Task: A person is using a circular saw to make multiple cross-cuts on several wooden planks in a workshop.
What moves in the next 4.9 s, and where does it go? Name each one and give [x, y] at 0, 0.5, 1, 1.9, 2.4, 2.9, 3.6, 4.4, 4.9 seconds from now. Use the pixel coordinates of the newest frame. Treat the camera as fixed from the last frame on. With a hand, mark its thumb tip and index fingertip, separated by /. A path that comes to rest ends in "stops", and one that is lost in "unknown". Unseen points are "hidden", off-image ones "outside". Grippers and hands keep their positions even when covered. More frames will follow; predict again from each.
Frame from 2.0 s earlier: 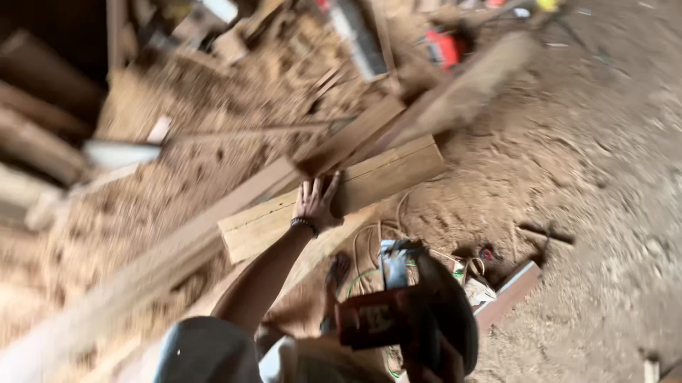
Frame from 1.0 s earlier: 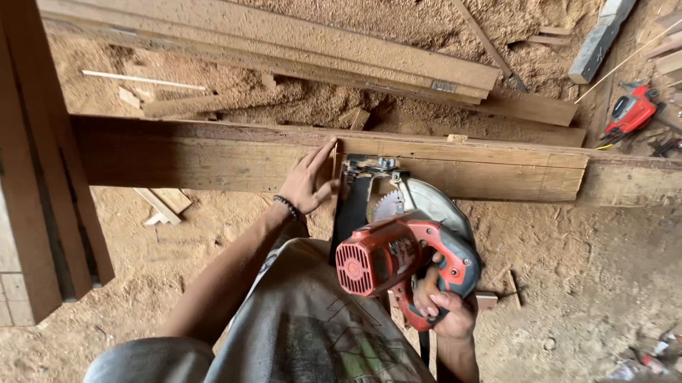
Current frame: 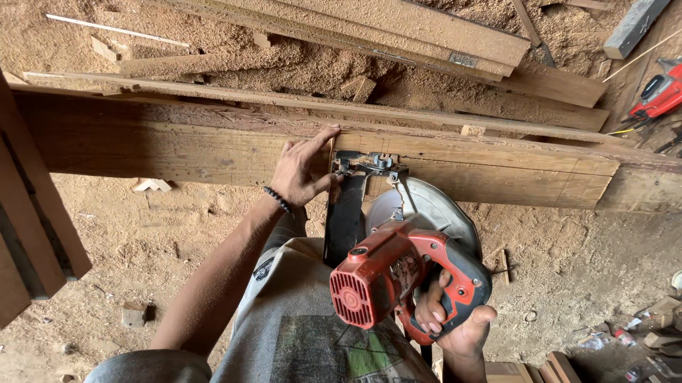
red circular saw: [405, 255] [405, 257] [405, 256] [408, 250] [410, 243] [412, 238] [415, 230] [418, 221] [419, 217]
short wooden plank with pencil lines: [474, 167] [476, 166] [479, 163] [480, 160] [483, 155] [486, 149] [484, 145] [485, 139] [484, 136]
left hand: [343, 185]/[340, 136] [341, 184]/[339, 138] [342, 182]/[339, 137] [342, 175]/[338, 138] [344, 166]/[338, 140] [344, 159]/[336, 144] [345, 153]/[333, 149] [345, 144]/[331, 152] [345, 140]/[329, 154]
right hand: [494, 323]/[443, 294] [496, 322]/[443, 292] [497, 322]/[443, 293] [501, 314]/[447, 286] [504, 306]/[449, 278] [510, 299]/[452, 273] [516, 288]/[457, 264] [520, 275]/[461, 254] [525, 271]/[465, 248]

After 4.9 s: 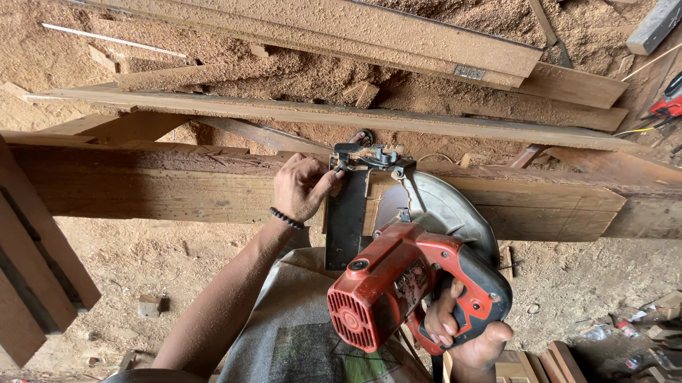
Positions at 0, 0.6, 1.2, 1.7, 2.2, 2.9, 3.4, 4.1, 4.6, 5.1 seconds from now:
red circular saw: [411, 268] [413, 260] [425, 213] [419, 227] [417, 228] [504, 360] [510, 358] [517, 355] [454, 360] [365, 297]
short wooden plank with pencil lines: [476, 202] [477, 195] [515, 228] [520, 288] [513, 296] [505, 282] [479, 235] [464, 253] [453, 266] [439, 272]
left hand: [340, 178]/[324, 191] [341, 170]/[332, 192] [347, 131]/[326, 168] [322, 203]/[328, 180] [328, 210]/[334, 172] [342, 210]/[376, 169] [435, 310]/[419, 274] [416, 195]/[442, 161] [348, 206]/[358, 166] [306, 222]/[295, 165]
right hand: [511, 342]/[455, 304] [506, 331]/[452, 283] [486, 277]/[462, 240] [488, 251]/[459, 272] [483, 238]/[458, 256] outside unknown

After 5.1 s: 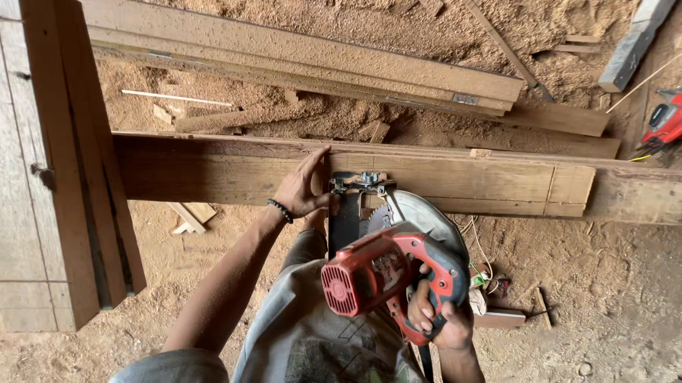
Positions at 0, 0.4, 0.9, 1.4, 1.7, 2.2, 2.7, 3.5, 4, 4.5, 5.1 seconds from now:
red circular saw: [396, 255] [395, 257] [395, 258] [395, 256] [396, 255] [396, 250] [397, 245] [399, 238] [400, 231] [402, 226] [403, 221]
short wooden plank with pencil lines: [460, 183] [443, 171] [438, 168] [436, 166] [438, 165] [441, 163] [441, 160] [443, 156] [444, 154] [446, 150] [448, 147]
left hand: [337, 202]/[328, 153] [336, 200]/[330, 155] [334, 200]/[330, 157] [333, 198]/[330, 157] [332, 196]/[330, 158] [334, 192]/[331, 159] [335, 187]/[331, 161] [335, 179]/[331, 164] [336, 175]/[329, 170] [336, 170]/[327, 174] [337, 166]/[328, 176]
right hand: [447, 314]/[425, 280] [489, 313]/[430, 288] [485, 307]/[433, 291] [485, 304]/[433, 290] [486, 303]/[434, 289] [487, 298]/[434, 283] [489, 288]/[437, 277] [493, 279]/[439, 269] [494, 267]/[439, 259] [496, 258]/[441, 251] [499, 250]/[443, 244]

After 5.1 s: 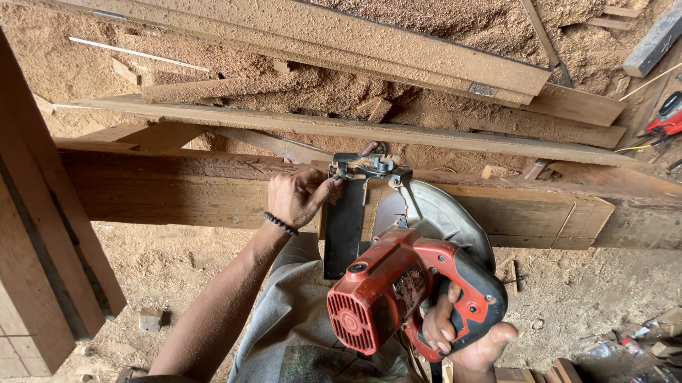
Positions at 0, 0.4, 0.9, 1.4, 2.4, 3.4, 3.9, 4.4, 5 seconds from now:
red circular saw: [410, 270] [412, 266] [412, 260] [419, 256] [418, 225] [578, 354] [503, 338] [420, 319] [388, 282]
short wooden plank with pencil lines: [475, 212] [478, 210] [481, 209] [486, 209] [500, 219] [433, 200] [384, 202] outside outside
left hand: [338, 186]/[326, 192] [336, 183]/[326, 193] [333, 178]/[326, 193] [339, 173]/[322, 187] [323, 164]/[319, 160] [395, 226]/[421, 189] [360, 240]/[362, 198] [114, 254]/outside [62, 236]/outside
right hand: [516, 342]/[452, 308] [519, 338]/[454, 306] [522, 334]/[456, 298] [526, 332]/[457, 278] [502, 251]/[454, 265] outside/[570, 367] unknown

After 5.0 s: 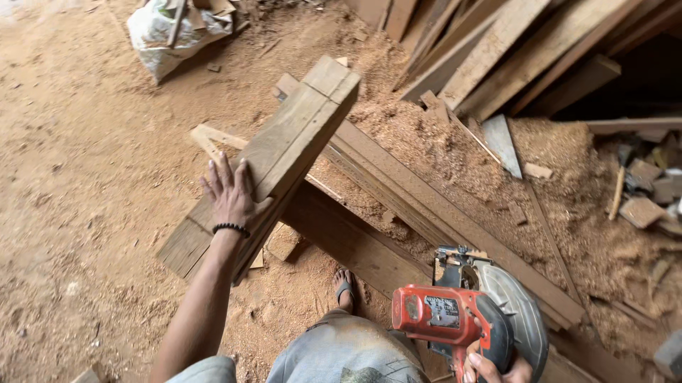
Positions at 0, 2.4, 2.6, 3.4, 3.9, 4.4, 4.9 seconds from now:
red circular saw: [474, 317] hidden hidden hidden outside outside outside
long grooved plank with metal hinges: [426, 197] [401, 215] [425, 231] [505, 302] [594, 355] outside outside
left hand: [274, 208]/[245, 167] [426, 257]/[468, 248] [457, 276]/[501, 267] [580, 373]/[617, 355] outside outside outside

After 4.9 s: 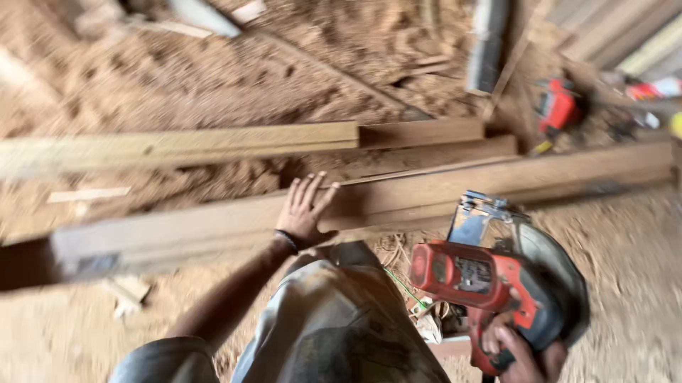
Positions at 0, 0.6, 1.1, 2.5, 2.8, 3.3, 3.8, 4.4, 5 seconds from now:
red circular saw: [499, 279] [412, 267] [341, 265] [172, 296] [168, 293] [167, 293] [166, 292] [165, 292] [170, 289]
long grooved plank with metal hinges: [357, 207] [362, 206] [329, 210] [269, 216] [257, 211] [258, 211] [256, 210] [259, 208] [263, 205]
left hand: [339, 239]/[337, 190] [301, 218]/[309, 191] [292, 251]/[272, 214] [161, 266]/[156, 266] [157, 262]/[155, 258] [156, 261]/[156, 258] [154, 258]/[154, 255] stops
right hand: [504, 333]/[500, 346] [433, 327]/[429, 282] [353, 315]/[366, 326] [179, 334]/[178, 315] [169, 324]/[176, 313] [168, 322]/[170, 320] [171, 321]/[172, 318] [170, 320]/[172, 318] [181, 318]/[181, 314]

